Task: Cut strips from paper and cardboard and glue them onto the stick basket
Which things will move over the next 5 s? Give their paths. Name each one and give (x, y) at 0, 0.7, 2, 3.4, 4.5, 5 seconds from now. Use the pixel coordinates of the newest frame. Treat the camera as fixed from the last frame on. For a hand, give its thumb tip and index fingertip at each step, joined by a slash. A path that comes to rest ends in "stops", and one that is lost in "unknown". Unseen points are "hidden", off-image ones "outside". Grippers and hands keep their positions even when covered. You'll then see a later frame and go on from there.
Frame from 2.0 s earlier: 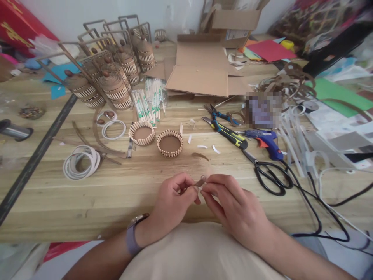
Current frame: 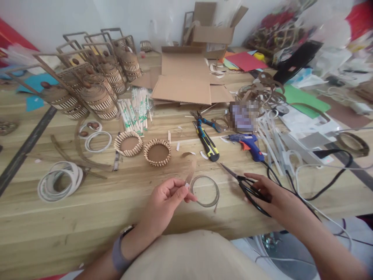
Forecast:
black scissors: (246, 187) (225, 214) (215, 196) (213, 218) (209, 220) (206, 220)
short taped brown strip: (188, 181) (193, 188) (183, 187) (176, 190) (178, 189) (178, 192)
left hand: (192, 185)/(189, 191) (199, 191)/(197, 198) (174, 179)/(169, 172) (185, 192)/(182, 196) (185, 192)/(182, 198) (188, 197)/(184, 201)
right hand: (246, 193)/(245, 176) (214, 228)/(207, 211) (194, 191)/(199, 183) (192, 226)/(195, 214) (191, 226)/(198, 218) (186, 224)/(201, 219)

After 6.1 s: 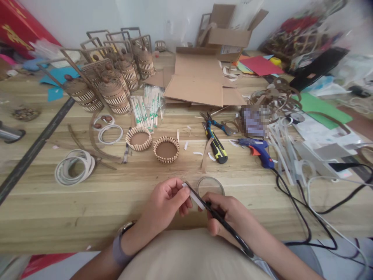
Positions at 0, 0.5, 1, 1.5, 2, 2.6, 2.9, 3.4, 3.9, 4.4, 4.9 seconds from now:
black scissors: (217, 216) (234, 190) (252, 188) stops
thin roll of double-sided tape: (210, 189) (210, 189) (210, 190) (220, 171) stops
short taped brown strip: (194, 196) (188, 194) (185, 194) (191, 191) (186, 191) (188, 191) (187, 191) (188, 190) (187, 191) (184, 194) (186, 197)
left hand: (193, 188)/(187, 199) (187, 185)/(182, 196) (179, 182)/(178, 195) (184, 186)/(184, 199) (183, 190)/(183, 199) (188, 193)/(185, 195) (188, 193)/(184, 196) (187, 193)/(184, 197) (185, 193)/(182, 198) (180, 191)/(180, 198) (178, 195)/(181, 204)
right hand: (195, 221)/(205, 218) (231, 192)/(226, 182) (210, 201)/(211, 202) (187, 190)/(191, 201) (188, 191)/(191, 203) (190, 188)/(195, 201) (190, 190)/(192, 203) (193, 189)/(193, 201) (192, 189)/(194, 203) (189, 188)/(186, 193) (190, 190)/(187, 196)

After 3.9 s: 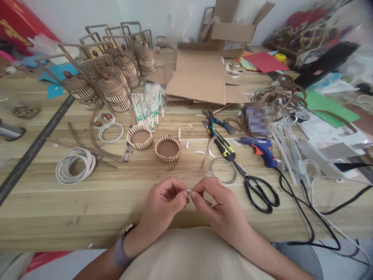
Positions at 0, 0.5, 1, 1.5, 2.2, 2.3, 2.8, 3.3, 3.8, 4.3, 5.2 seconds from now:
short taped brown strip: (189, 191) (186, 194) (188, 197) (188, 199) (188, 198) (189, 198) (191, 199) (191, 200) (191, 202) (180, 190) (188, 182)
white tape backing strip: hidden hidden hidden hidden hidden hidden hidden hidden hidden (206, 181) (217, 159)
left hand: (187, 193)/(184, 198) (182, 191)/(181, 198) (180, 195)/(183, 204) (180, 197)/(182, 207) (180, 196)/(183, 205) (181, 199)/(184, 208) (182, 197)/(185, 207) (181, 198)/(184, 207) (182, 200)/(185, 208) (171, 193)/(172, 199) (178, 180)/(171, 184)
right hand: (194, 190)/(196, 203) (191, 188)/(188, 193) (192, 190)/(189, 196) (192, 190)/(188, 197) (192, 191)/(188, 197) (193, 193)/(190, 200) (192, 192)/(190, 199) (195, 192)/(192, 199) (197, 194)/(192, 204) (217, 173)/(214, 179) (196, 188)/(202, 185)

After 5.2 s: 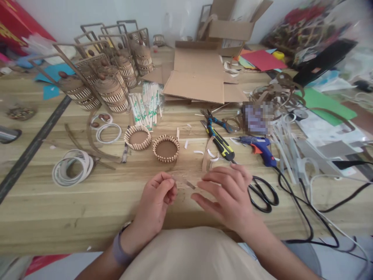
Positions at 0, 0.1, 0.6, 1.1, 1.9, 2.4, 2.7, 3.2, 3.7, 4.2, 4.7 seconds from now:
short taped brown strip: (186, 183) (181, 182) (176, 170) (174, 162) stops
left hand: (176, 181)/(169, 185) (177, 180)/(169, 185) (163, 175)/(163, 173) (170, 164)/(171, 154) (171, 159)/(173, 158) (171, 161)/(173, 160) (171, 161)/(172, 159) (172, 163)/(171, 160) (171, 160)/(172, 161) (170, 158)/(170, 163) (170, 158)/(171, 164)
right hand: (194, 189)/(200, 186) (185, 190)/(188, 188) (188, 168)/(188, 170) (180, 160)/(180, 162) (178, 159)/(179, 161) (179, 158)/(179, 161) (179, 159)/(180, 162) (179, 159)/(180, 162) (178, 159)/(179, 162) (181, 160)/(178, 158) (186, 160)/(181, 152)

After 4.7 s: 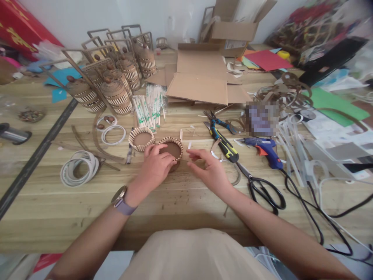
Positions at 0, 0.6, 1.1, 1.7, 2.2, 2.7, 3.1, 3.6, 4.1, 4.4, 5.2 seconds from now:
short taped brown strip: (180, 162) (183, 157) (181, 155) (181, 153) (180, 153) hidden hidden hidden hidden hidden hidden
round stick basket: (171, 150) (170, 150) (170, 150) (170, 149) (169, 146) (171, 147) (171, 150) (173, 151) (174, 152) (172, 149) (178, 152)
left hand: (174, 160)/(175, 165) (173, 160)/(174, 165) (173, 159)/(175, 165) (181, 158)/(176, 158) (180, 154)/(178, 160) (177, 162)/(175, 155) (167, 157)/(169, 162) (165, 158)/(169, 163) (172, 164)/(173, 163) (171, 160)/(171, 161) (180, 157)/(180, 160)
right hand: (190, 162)/(185, 154) (188, 154)/(187, 156) (184, 150)/(183, 152) (185, 151)/(182, 152) (183, 150)/(185, 153) (184, 151)/(178, 150) (185, 151)/(179, 154) (186, 154)/(181, 157) (185, 160)/(179, 156) (182, 157)/(176, 153) (183, 166)/(190, 139)

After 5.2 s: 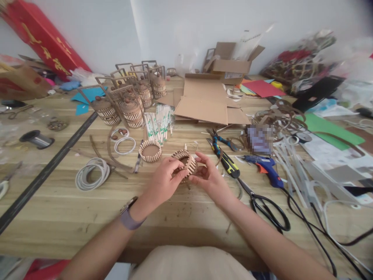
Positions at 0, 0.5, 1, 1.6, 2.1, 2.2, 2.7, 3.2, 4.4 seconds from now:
curved brown strip offcut: hidden hidden (207, 169) (207, 169) (207, 169) (207, 169) (207, 169) (211, 160) (214, 160)
round stick basket: (184, 164) (177, 142) stops
round stick basket: (150, 151) (150, 151) (153, 151) (154, 151) (155, 147) (157, 150) (158, 165) (184, 178) (184, 165)
yellow and black utility knife: (228, 163) (228, 163) (228, 163) (228, 163) (228, 163) (228, 163) (228, 163) (229, 154) (232, 160)
long curled brown cardboard strip: hidden hidden hidden hidden (268, 122) (239, 144) (185, 179) hidden (200, 212)
left hand: (185, 169)/(185, 172) (182, 147)/(180, 150) (155, 155)/(148, 139) (156, 152)/(151, 149) (157, 155)/(157, 159) (159, 157)/(159, 161) (162, 174)/(160, 179) (186, 188)/(186, 193) (189, 204)/(190, 212)
right hand: (187, 177)/(194, 153) (194, 182)/(194, 166) (234, 168)/(230, 167) (251, 147)/(250, 150) (261, 140)/(259, 143) (238, 162)/(237, 168) (200, 192)/(201, 197) (222, 166)/(222, 169) (208, 216)/(200, 213)

